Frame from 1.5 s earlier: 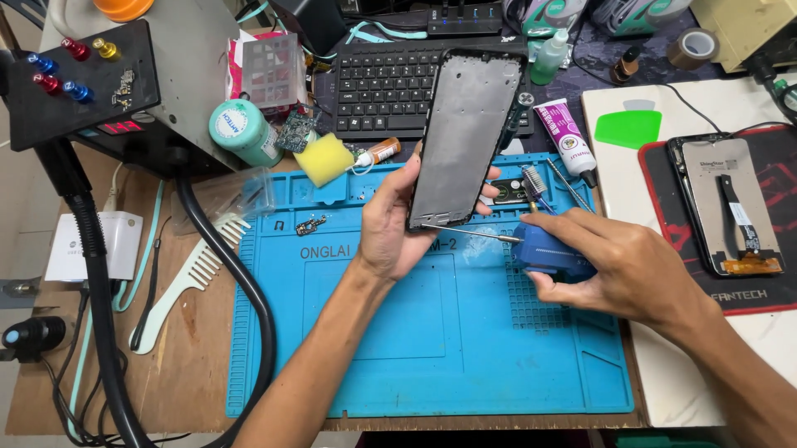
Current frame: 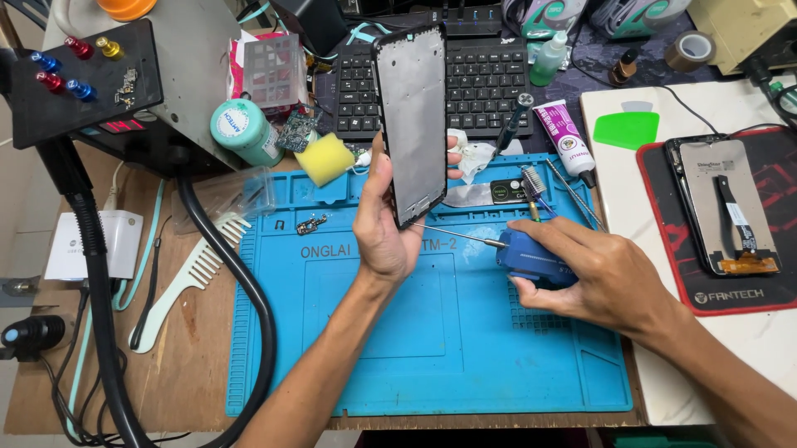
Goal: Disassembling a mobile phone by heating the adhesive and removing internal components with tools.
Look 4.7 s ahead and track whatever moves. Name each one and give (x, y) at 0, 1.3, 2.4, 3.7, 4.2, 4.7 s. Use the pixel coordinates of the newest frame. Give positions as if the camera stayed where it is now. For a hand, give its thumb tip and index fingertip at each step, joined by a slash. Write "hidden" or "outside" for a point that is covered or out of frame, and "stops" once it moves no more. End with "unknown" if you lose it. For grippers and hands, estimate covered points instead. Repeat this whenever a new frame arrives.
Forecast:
black phone frame with silver plate: (413, 124) (463, 245) (464, 257) stops
blue rotary glue remover with metal rod: (539, 259) (568, 231) (574, 235) (596, 226) (587, 229) (582, 229)
left hand: (386, 160)/(416, 125) (459, 249)/(447, 211) (460, 220)/(455, 215) (442, 211)/(439, 213) (457, 218)/(459, 218) (444, 217)/(451, 217)
right hand: (518, 283)/(511, 228) (535, 256)/(541, 197) (544, 261)/(541, 205) (566, 254)/(569, 198) (558, 255)/(563, 201) (552, 256)/(556, 200)

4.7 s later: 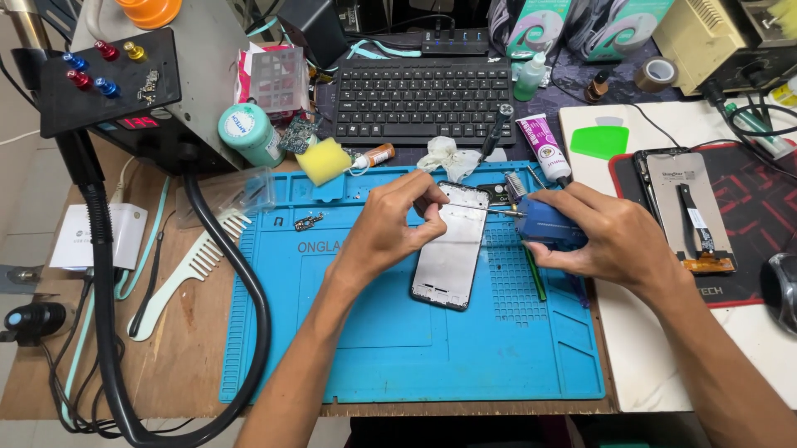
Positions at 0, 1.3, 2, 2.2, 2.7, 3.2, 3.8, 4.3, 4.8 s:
blue rotary glue remover with metal rod: (555, 224) (566, 228) (574, 217) (571, 217) (563, 228) (593, 208) (584, 202) (629, 199) (610, 214)
left hand: (432, 209)/(438, 208) (458, 225)/(440, 227) (451, 210)/(439, 211) (459, 220)/(443, 204) (453, 219)/(439, 220) (400, 195)/(387, 201) (387, 180)/(390, 177) (474, 222)/(448, 222) (454, 205)/(438, 210)
right hand: (529, 249)/(533, 197) (545, 247)/(548, 205) (547, 245)/(553, 192) (545, 243)/(550, 193) (541, 247)/(542, 201) (568, 230)/(576, 182) (557, 227)/(570, 175) (598, 171)/(630, 160) (576, 186)/(610, 162)

